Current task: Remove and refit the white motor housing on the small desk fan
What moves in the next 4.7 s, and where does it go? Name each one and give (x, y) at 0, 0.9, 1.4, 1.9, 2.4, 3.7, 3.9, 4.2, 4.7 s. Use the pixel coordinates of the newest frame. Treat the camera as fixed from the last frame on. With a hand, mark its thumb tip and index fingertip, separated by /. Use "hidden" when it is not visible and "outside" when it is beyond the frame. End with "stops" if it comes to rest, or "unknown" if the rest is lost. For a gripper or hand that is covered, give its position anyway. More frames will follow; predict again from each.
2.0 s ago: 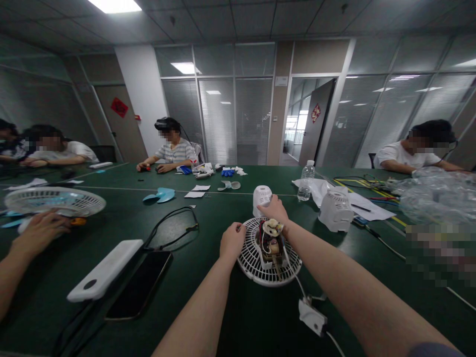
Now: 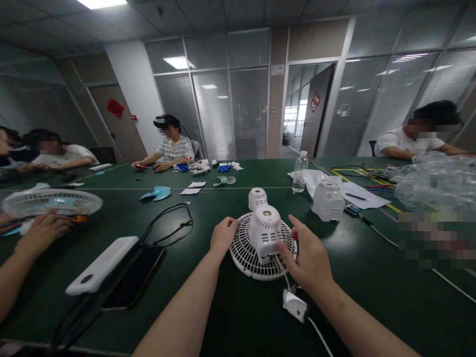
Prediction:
small white desk fan with grille and motor: (262, 252) (257, 254) (259, 254) (345, 259) (376, 264) (376, 260) (335, 255) (284, 248) (257, 241)
white vented motor housing: (266, 231) (264, 229) (269, 228) (370, 243) (405, 219) (330, 189) stops
left hand: (236, 219)/(238, 224) (235, 220)/(237, 225) (232, 220)/(234, 225) (234, 222)/(235, 224) (234, 222)/(236, 225) (235, 223)/(237, 225) (238, 224)/(239, 226) (239, 223)/(241, 224) (233, 217)/(233, 214)
right hand: (279, 243)/(288, 216) (264, 255)/(270, 220) (275, 254)/(282, 213) (369, 264)/(397, 230) (395, 232)/(448, 206) (406, 245)/(398, 240) unknown

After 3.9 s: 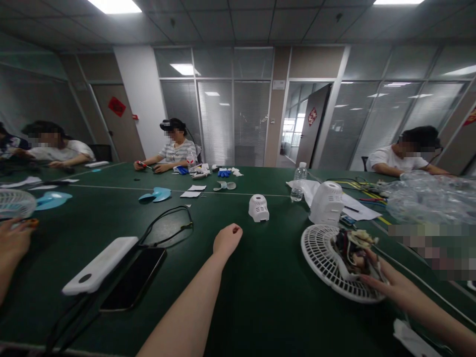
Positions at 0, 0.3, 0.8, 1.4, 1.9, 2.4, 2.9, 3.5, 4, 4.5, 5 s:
small white desk fan with grille and motor: (333, 262) (286, 254) (258, 247) (258, 245) (262, 248) (260, 252) (260, 252) (262, 251) (262, 252) (313, 266) (370, 273)
white vented motor housing: (258, 207) (258, 207) (258, 207) (270, 197) (278, 220) (265, 227) (267, 230) (268, 231) (272, 230) (331, 248) (393, 251)
left hand: (242, 229)/(242, 231) (243, 228)/(244, 229) (236, 221)/(235, 219) (233, 222)/(234, 218) (239, 225)/(239, 221) (240, 224)/(240, 222) (239, 224)/(239, 221) (237, 223)/(238, 223) (235, 223)/(236, 225) (237, 226)/(237, 227) (238, 228)/(237, 229)

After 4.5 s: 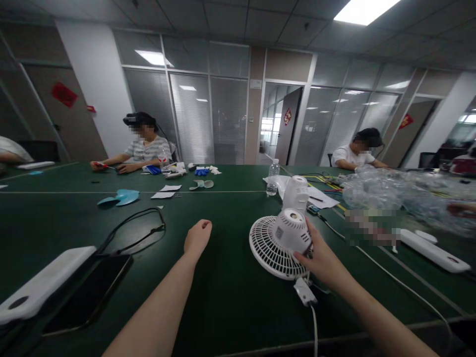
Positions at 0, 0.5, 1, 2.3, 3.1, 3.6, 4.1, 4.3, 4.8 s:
small white desk fan with grille and motor: (279, 250) (323, 249) (316, 245) (253, 246) (235, 250) stops
white vented motor housing: (296, 190) (296, 190) (296, 190) (296, 190) (272, 191) (258, 191) (233, 190) (229, 189) (228, 189)
white vented motor housing: (292, 231) (337, 228) (305, 166) (291, 182) (266, 181) (253, 180) (228, 178) (224, 178) (221, 177)
stack of nested white motor housings: (294, 203) (294, 203) (294, 203) (294, 203) (269, 203) (254, 203) (230, 202) stops
right hand: (297, 250)/(306, 217) (338, 239)/(355, 217) (300, 179)/(322, 166) (258, 253)/(262, 225) unknown

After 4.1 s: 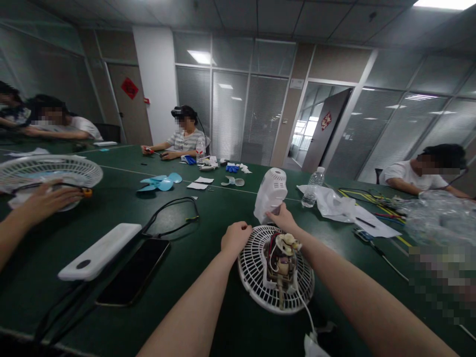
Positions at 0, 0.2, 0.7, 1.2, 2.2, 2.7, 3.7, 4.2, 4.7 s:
small white desk fan with grille and motor: (276, 268) (276, 268) (276, 269) (276, 269) (283, 282) (286, 284) (279, 271) (277, 271) (282, 277)
white vented motor housing: (274, 183) (270, 183) (270, 183) (293, 177) (304, 258) (299, 258) (286, 249) (285, 247) (290, 253)
left hand: (251, 225)/(251, 233) (251, 225)/(251, 233) (251, 225)/(250, 234) (251, 225)/(250, 234) (257, 231)/(257, 237) (264, 234)/(261, 234) (253, 226)/(246, 229) (250, 225)/(249, 229) (246, 224)/(244, 235)
right hand: (270, 209)/(274, 206) (274, 206)/(278, 200) (265, 191)/(284, 177) (291, 190)/(308, 180) (311, 271)/(325, 236) (300, 282)/(315, 237) (304, 269)/(307, 239) (297, 272)/(295, 241) (292, 279)/(310, 240)

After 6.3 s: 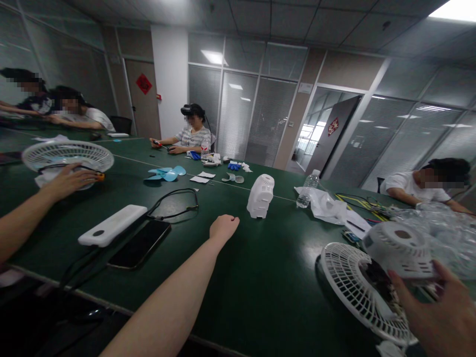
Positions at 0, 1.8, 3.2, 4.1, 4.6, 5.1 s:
small white desk fan with grille and motor: (368, 296) hidden (258, 251) stops
white vented motor housing: (261, 190) (261, 190) (278, 216) (265, 233) (267, 233) (273, 235)
white vented motor housing: (399, 252) (317, 226) stops
left hand: (239, 218)/(236, 229) (243, 219)/(242, 227) (240, 213)/(239, 216) (241, 215)/(240, 218) (245, 217)/(245, 215) (249, 217)/(249, 212)

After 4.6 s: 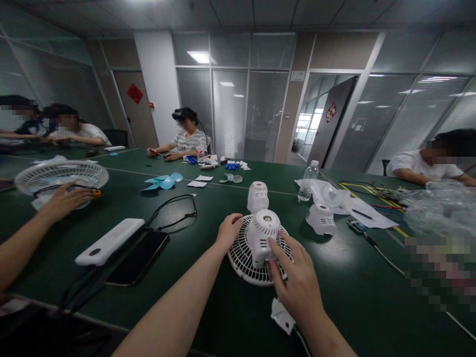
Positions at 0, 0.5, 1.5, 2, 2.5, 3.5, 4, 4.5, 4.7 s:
small white desk fan with grille and motor: (258, 257) (261, 256) (269, 257) (335, 279) (344, 277) (364, 273) (324, 265) (294, 260) (269, 248)
white vented motor housing: (263, 235) (269, 237) (280, 238) (356, 261) (339, 239) (317, 209) (313, 212) stops
right hand: (275, 261)/(269, 239) (273, 260)/(288, 233) (279, 261)/(300, 228) (342, 281)/(379, 253) unknown

